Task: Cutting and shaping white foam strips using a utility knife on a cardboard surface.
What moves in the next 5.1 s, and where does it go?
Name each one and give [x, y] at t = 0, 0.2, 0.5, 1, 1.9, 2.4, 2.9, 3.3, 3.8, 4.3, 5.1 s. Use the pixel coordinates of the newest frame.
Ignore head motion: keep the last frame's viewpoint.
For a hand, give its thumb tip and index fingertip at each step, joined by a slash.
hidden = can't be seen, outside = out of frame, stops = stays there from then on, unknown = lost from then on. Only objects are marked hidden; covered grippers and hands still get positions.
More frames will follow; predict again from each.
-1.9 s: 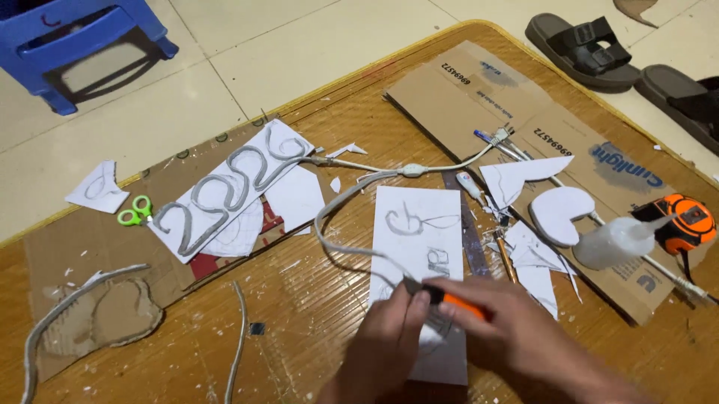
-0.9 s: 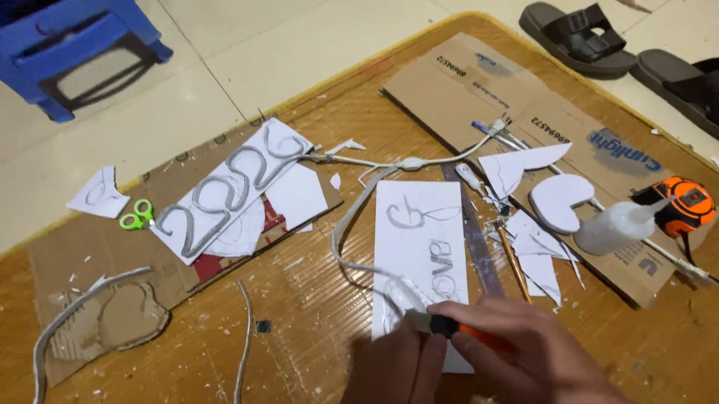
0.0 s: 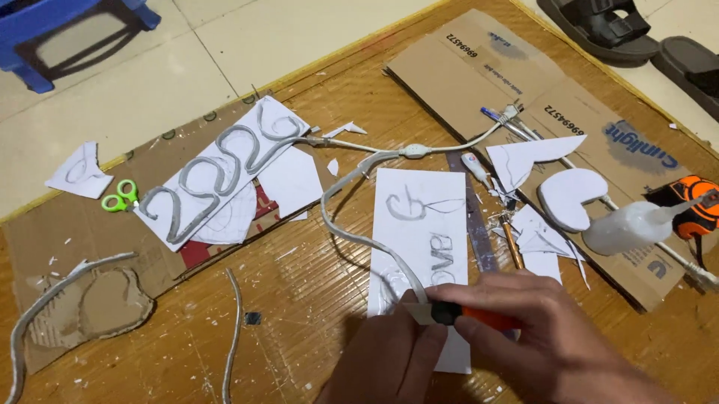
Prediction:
orange and black utility knife: [476, 316] [475, 316] [473, 313] [473, 309] [490, 266] [453, 314] [489, 275] [483, 282] [478, 293] [470, 295] [469, 294]
long flexible white strip: [376, 246] [376, 247] [375, 248] [373, 249] [368, 240] [372, 244] [409, 191] [382, 184] [397, 183] [395, 185] [393, 189]
left hand: [440, 329]/[443, 326] [436, 325]/[445, 314] [432, 321]/[438, 318] [431, 315]/[433, 322] [403, 285]/[433, 286] [406, 280]/[435, 267] [439, 309]/[455, 327] [412, 285]/[436, 278] [418, 292]/[442, 288] [409, 287]/[428, 261] [413, 289]/[431, 263]
right hand: [452, 325]/[424, 308] [452, 325]/[421, 301] [450, 326]/[420, 301] [450, 328]/[426, 296] [483, 272]/[452, 249] [409, 331]/[406, 322] [455, 275]/[434, 273] [460, 285]/[441, 260] [453, 300]/[440, 266] [449, 299]/[439, 264] [449, 301]/[435, 269]

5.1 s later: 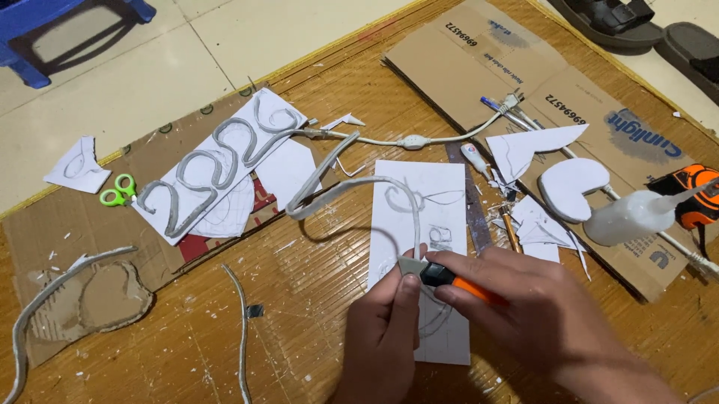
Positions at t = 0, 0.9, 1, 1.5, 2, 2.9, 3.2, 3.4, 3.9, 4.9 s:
long flexible white strip: [390, 180] [392, 181] [392, 182] [400, 176] stops
right hand: [447, 293]/[433, 261] [450, 297]/[435, 262] [452, 296]/[435, 263] [450, 300]/[432, 267] [449, 302]/[432, 267] [445, 301]/[429, 269] [447, 304]/[425, 271] [446, 303]/[425, 274] [444, 304]/[421, 270] [442, 297]/[424, 265]

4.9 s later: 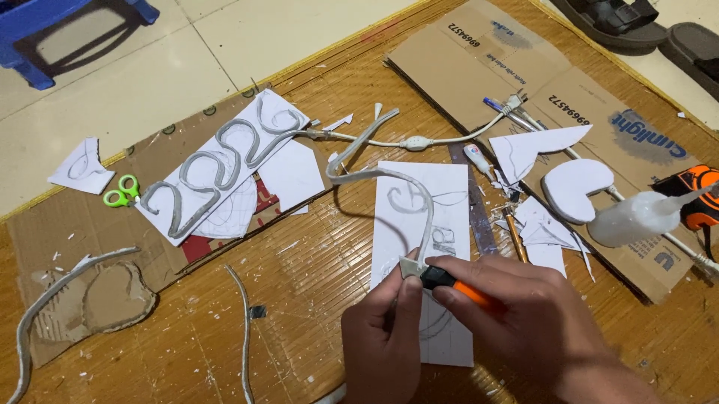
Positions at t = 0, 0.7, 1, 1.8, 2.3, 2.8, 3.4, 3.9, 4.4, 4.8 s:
right hand: [445, 299]/[426, 267] [445, 302]/[426, 271] [446, 299]/[428, 267] [446, 302]/[426, 271] [442, 297]/[431, 265] [449, 306]/[426, 276] [449, 282]/[447, 247] [444, 299]/[431, 262] [448, 303]/[425, 273] [441, 294]/[437, 263]

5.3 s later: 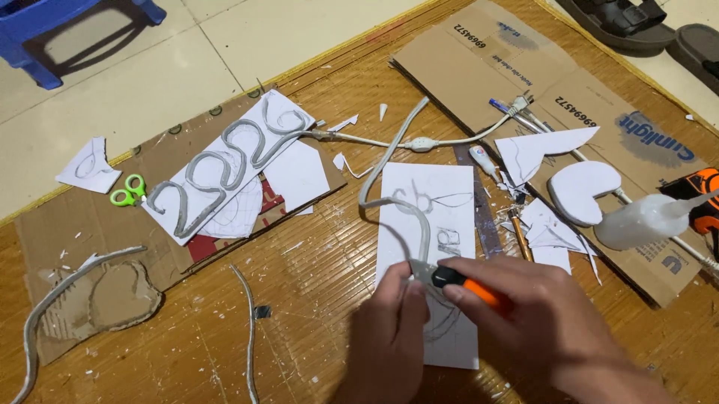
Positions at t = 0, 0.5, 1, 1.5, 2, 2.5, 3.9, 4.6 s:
orange and black utility knife: [477, 290] [512, 273] [489, 286] [486, 277] [527, 262] [465, 295] [461, 299] [477, 284]
long flexible white strip: [411, 209] [393, 207] [409, 220] [413, 231] [349, 197] [388, 206] [347, 215] [327, 213]
left hand: [417, 284]/[437, 281] [393, 278]/[420, 270] [420, 294]/[444, 315] [440, 302]/[448, 340] [377, 267]/[384, 239] [417, 299]/[423, 257] [407, 283]/[390, 276] [333, 248]/[360, 229]
right hand: [452, 296]/[440, 271] [484, 287]/[471, 255] [456, 269]/[438, 256] [457, 282]/[449, 297] [521, 243]/[505, 222] [454, 315]/[429, 274] [458, 313]/[439, 285] [437, 292]/[429, 288]

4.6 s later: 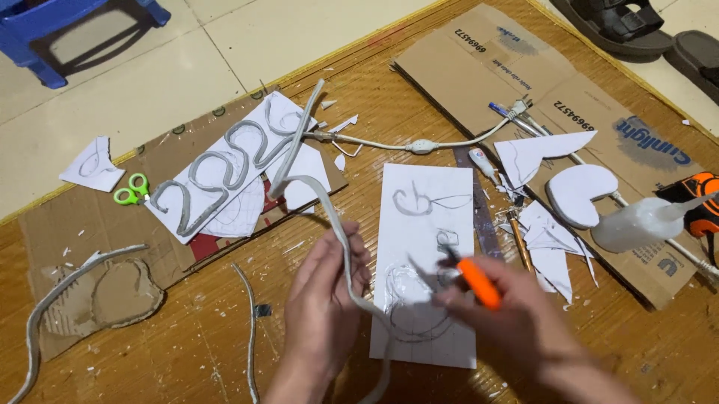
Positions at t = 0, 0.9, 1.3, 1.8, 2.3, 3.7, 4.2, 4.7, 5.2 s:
orange and black utility knife: [477, 282] [480, 294] [487, 277] [482, 294] [484, 277] [502, 287] [486, 302] [496, 303] [488, 300]
long flexible white strip: [330, 210] [355, 213] [345, 213] [383, 203] [403, 208] [399, 209] [415, 201] [429, 199] [427, 199]
left hand: [336, 245]/[362, 226] [395, 276]/[406, 237] [390, 280]/[418, 276] [375, 289]/[411, 275] [387, 285]/[408, 285] [399, 277]/[431, 276] [412, 297]/[435, 265] [438, 313]/[443, 258] [424, 308]/[430, 262]
right hand: [438, 290]/[430, 286] [434, 326]/[429, 305] [475, 288]/[438, 292] [481, 295]/[445, 264] [487, 293]/[447, 260] [491, 302]/[460, 270] [475, 326]/[441, 289] [480, 324]/[448, 286] [474, 327]/[453, 277]

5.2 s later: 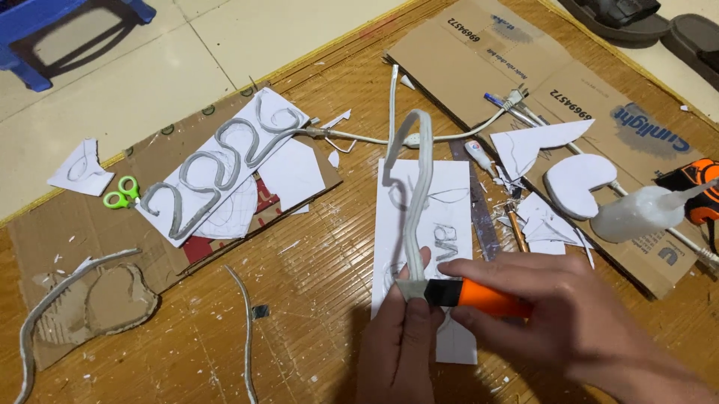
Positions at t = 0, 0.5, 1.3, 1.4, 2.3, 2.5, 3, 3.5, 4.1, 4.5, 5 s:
orange and black utility knife: [483, 297] [474, 296] [504, 265] [504, 261] [459, 331] [453, 330] [530, 266] [499, 282] [487, 303] [493, 292] [479, 311]
long flexible white strip: [419, 196] [411, 196] [451, 190] [452, 195] [360, 216] [356, 213] [461, 169] [423, 204] stops
left hand: [418, 308]/[424, 260] [413, 300]/[423, 254] [430, 316]/[441, 278] [432, 319]/[445, 275] [386, 297]/[380, 232] [373, 298]/[381, 226] [470, 343]/[491, 337] [429, 297]/[462, 303] [405, 279]/[431, 285] stops
right hand: [470, 325]/[448, 275] [462, 323]/[444, 273] [483, 284]/[468, 245] [488, 282]/[489, 233] [422, 364]/[416, 300] [432, 356]/[419, 296] [481, 283]/[483, 255] [457, 303]/[452, 295] [462, 323]/[448, 309] [466, 314]/[461, 289] [464, 336]/[443, 313]

